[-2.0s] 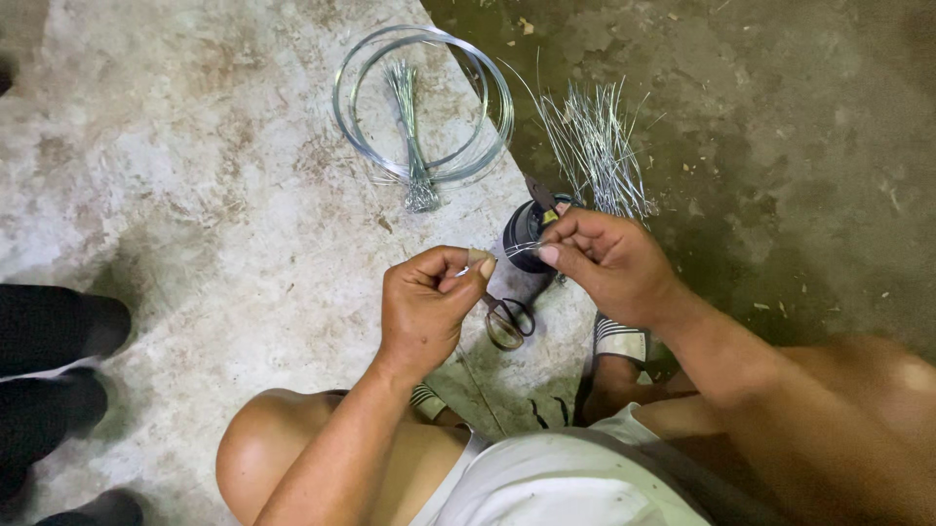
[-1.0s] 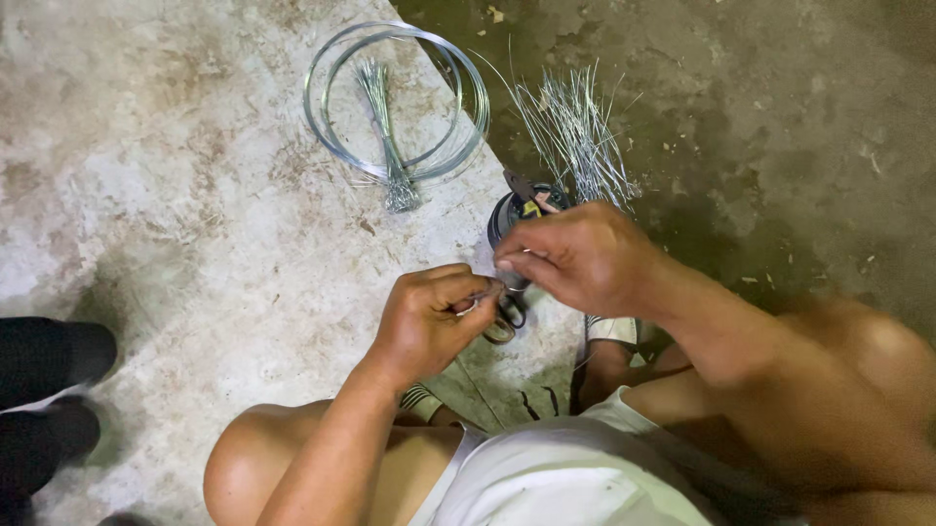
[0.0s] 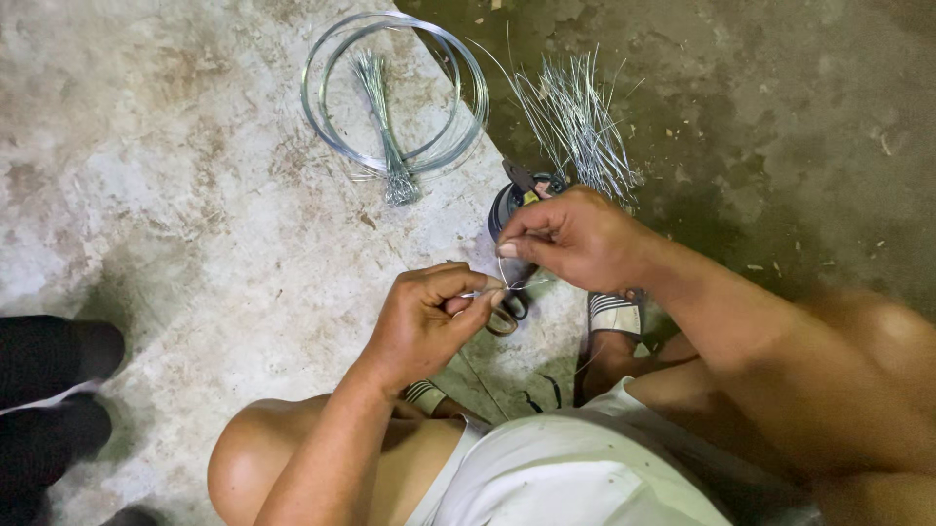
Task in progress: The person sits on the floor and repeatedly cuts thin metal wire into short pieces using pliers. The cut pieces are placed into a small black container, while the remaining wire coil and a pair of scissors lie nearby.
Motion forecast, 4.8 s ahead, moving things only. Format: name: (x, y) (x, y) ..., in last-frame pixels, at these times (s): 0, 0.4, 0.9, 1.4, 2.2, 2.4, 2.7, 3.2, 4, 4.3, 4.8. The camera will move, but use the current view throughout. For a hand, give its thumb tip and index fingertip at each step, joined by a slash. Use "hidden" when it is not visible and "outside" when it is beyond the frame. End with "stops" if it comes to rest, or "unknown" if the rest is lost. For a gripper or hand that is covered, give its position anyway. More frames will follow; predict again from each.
thin wire strands bound together: (505, 285) (480, 265) (503, 284) (494, 280) (489, 280) (500, 288) (489, 274) (485, 257) (466, 253) (457, 244) (452, 231)
left hand: (495, 299)/(495, 294) (473, 271)/(469, 266) (489, 295)/(489, 289) (484, 288)/(481, 282) (482, 286)/(477, 283) (490, 301)/(486, 304) (480, 281)/(476, 282) (475, 262)/(470, 260) (457, 250)/(460, 252) (446, 244)/(447, 246) (450, 240)/(451, 233)
right hand: (513, 253)/(511, 252) (503, 307)/(495, 305) (505, 261)/(495, 264) (517, 286)/(515, 285) (510, 291)/(508, 291) (510, 265)/(507, 268) (500, 289)/(495, 301) (500, 291)/(486, 287) (484, 271)/(474, 282) (500, 282)/(488, 301) (529, 264)/(513, 218)

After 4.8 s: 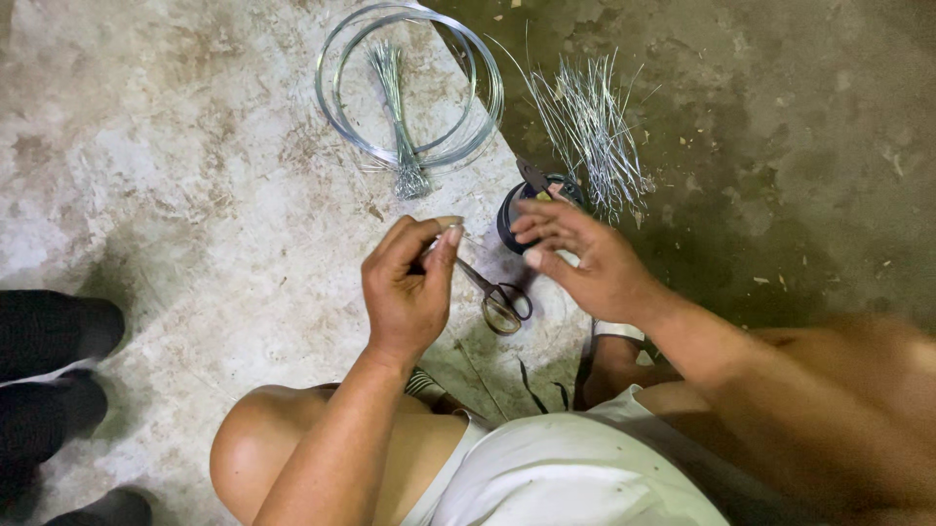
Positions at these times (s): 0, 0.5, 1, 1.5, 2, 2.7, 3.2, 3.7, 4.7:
pliers with yellow and pink handles: (544, 188) (544, 188) (544, 188) (544, 188) (544, 188) (544, 188) (549, 198) (500, 230) (492, 259)
thin wire strands bound together: (459, 224) (528, 278) (532, 235) (542, 206) (368, 212) (408, 215) (423, 203) (393, 145) (462, 138)
left hand: (457, 232)/(458, 226) (505, 299)/(499, 302) (450, 268)/(442, 265) (367, 268)/(371, 264) (362, 215)/(352, 204) (442, 243)/(444, 239) (435, 238)/(446, 234) (417, 225)/(430, 230) (440, 245)/(445, 248)
right hand: (535, 259)/(521, 212) (548, 263)/(576, 269) (629, 214)/(662, 230) (731, 144)/(751, 172) (609, 152)/(611, 164) (531, 218)/(549, 193) (575, 242)/(583, 201) (530, 271)/(526, 284) (534, 301)/(535, 315)

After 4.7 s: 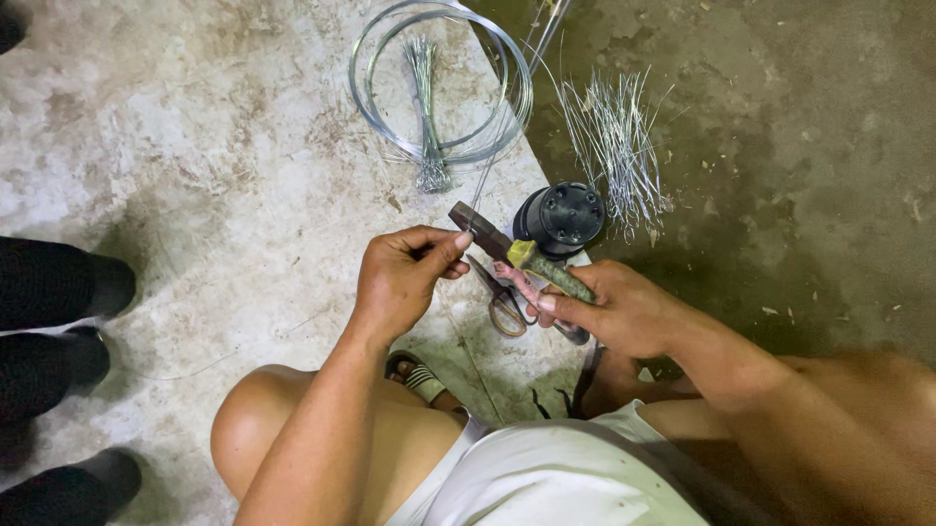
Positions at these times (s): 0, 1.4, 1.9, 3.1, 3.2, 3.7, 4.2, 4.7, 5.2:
pliers with yellow and pink handles: (518, 259) (508, 265) (522, 254) (515, 270) stops
thin wire strands bound together: (496, 139) (481, 122) (445, 210) (485, 139) (481, 148) (473, 166) (497, 168) (497, 162) (506, 151)
left hand: (461, 241)/(465, 245) (457, 233)/(461, 236) (438, 225)/(454, 231) (445, 229)/(453, 244) (446, 228)/(452, 242) (444, 237)/(444, 229) (444, 241)/(443, 234) (447, 241)/(444, 235) (451, 237)/(456, 241)
right hand: (546, 307)/(545, 322) (538, 311)/(517, 331) (539, 305)/(539, 303) (536, 315)/(534, 306) (534, 315)/(532, 306) (535, 314)/(528, 297) stops

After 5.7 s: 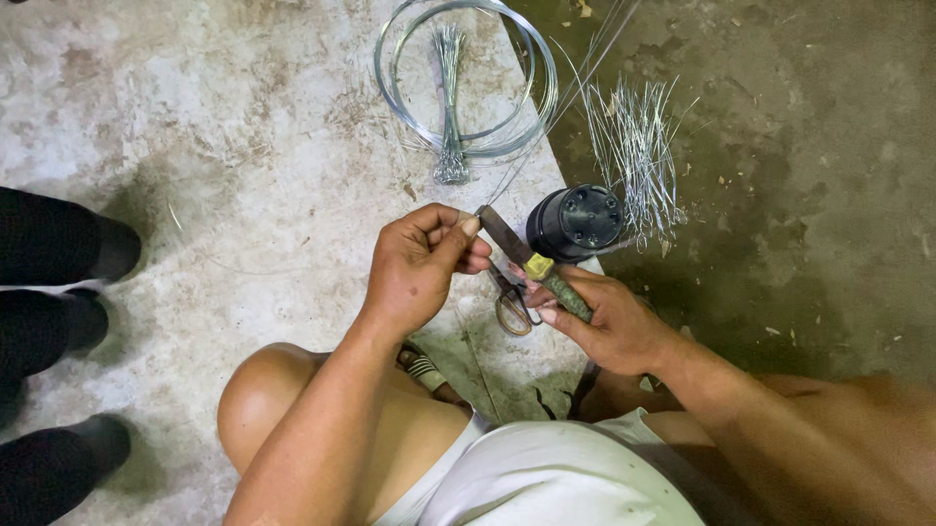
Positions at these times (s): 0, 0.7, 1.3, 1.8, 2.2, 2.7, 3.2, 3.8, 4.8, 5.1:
pliers with yellow and pink handles: (535, 269) (532, 271) (543, 271) (544, 272) (546, 268) (546, 272) (544, 297) (553, 294) (549, 286) (569, 248)
thin wire strands bound together: (538, 143) (537, 145) (534, 151) (541, 147) (535, 140) (543, 129) (595, 138) (607, 146) (557, 134) (529, 137)
left hand: (469, 223)/(479, 229) (469, 226)/(478, 235) (468, 224)/(482, 233) (472, 227)/(487, 235) (473, 225)/(488, 237) (471, 225)/(486, 238) (477, 233)/(496, 222) (479, 240)/(495, 228) (474, 225)/(488, 219) (456, 218)/(477, 226)
right hand: (546, 315)/(536, 305) (544, 319)/(526, 306) (551, 313)/(542, 303) (548, 317)/(531, 299) (554, 316)/(534, 300) (559, 322)/(541, 318) (600, 351)/(564, 367) (610, 339)/(587, 369) (595, 335)/(585, 351) (580, 301)/(569, 298)

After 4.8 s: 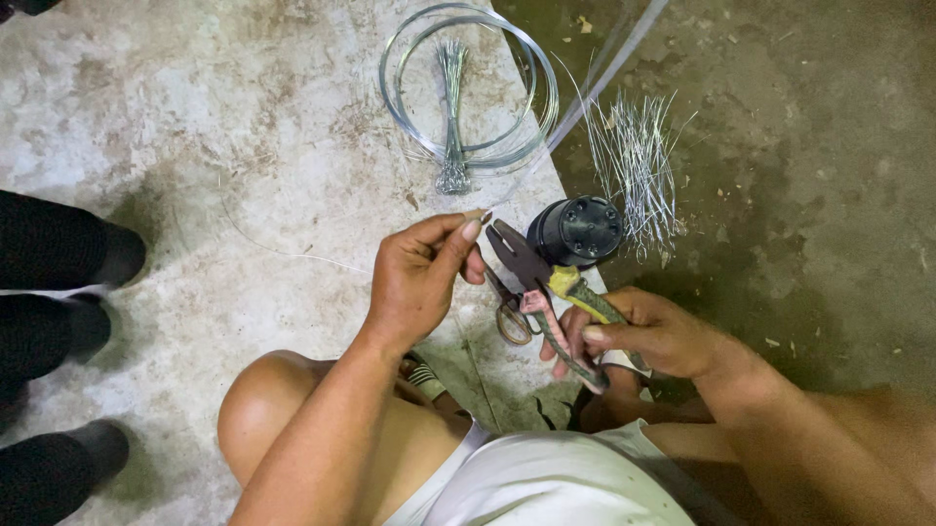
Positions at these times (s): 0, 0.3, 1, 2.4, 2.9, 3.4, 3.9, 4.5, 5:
pliers with yellow and pink handles: (547, 288) (567, 252) (545, 276) (600, 218) stops
thin wire strands bound together: (556, 139) (528, 141) (548, 133) (554, 134) (646, 179) (678, 196) (604, 220) (564, 235) (711, 119)
left hand: (473, 227)/(487, 222) (455, 220)/(476, 229) (472, 224)/(488, 239) (491, 236)/(499, 235) (503, 247)/(505, 232) (523, 269)/(526, 265) (529, 284)/(527, 279) (543, 322)/(532, 305) (503, 332)/(500, 304)
right hand: (591, 337)/(582, 353) (578, 305)/(566, 302) (555, 324)/(536, 301) (598, 252)/(614, 234) (590, 263)/(610, 239) (542, 254)/(530, 255) (587, 228)/(567, 237) (556, 252)/(549, 248) (715, 189)/(717, 183)

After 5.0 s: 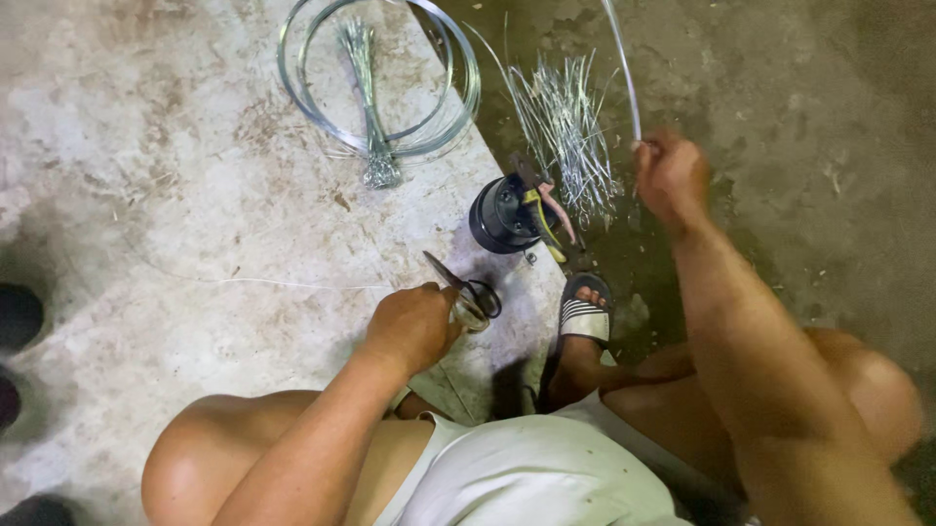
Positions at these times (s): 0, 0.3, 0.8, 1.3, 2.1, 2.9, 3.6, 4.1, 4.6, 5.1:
single thin wire strand: hidden hidden hidden hidden hidden (353, 240) (548, 47) (443, 371) (432, 407) (450, 225)
left hand: (459, 331)/(452, 302) (429, 295)/(412, 266) (299, 211)/(276, 190) (227, 197)/(213, 188) (254, 195)/(235, 185) (173, 183)/(175, 166) (289, 199)/(309, 193) (306, 201)/(327, 189) (350, 209)/(363, 196) (434, 245)/(440, 236)
right hand: (643, 150)/(644, 144) (627, 148)/(635, 146) (467, 269)/(465, 262) (378, 190)/(370, 180) (361, 169)/(360, 168) (383, 239)/(384, 234) (564, 171)/(579, 132) (483, 292)/(468, 273) (443, 375)/(429, 376) (470, 265)/(465, 222)

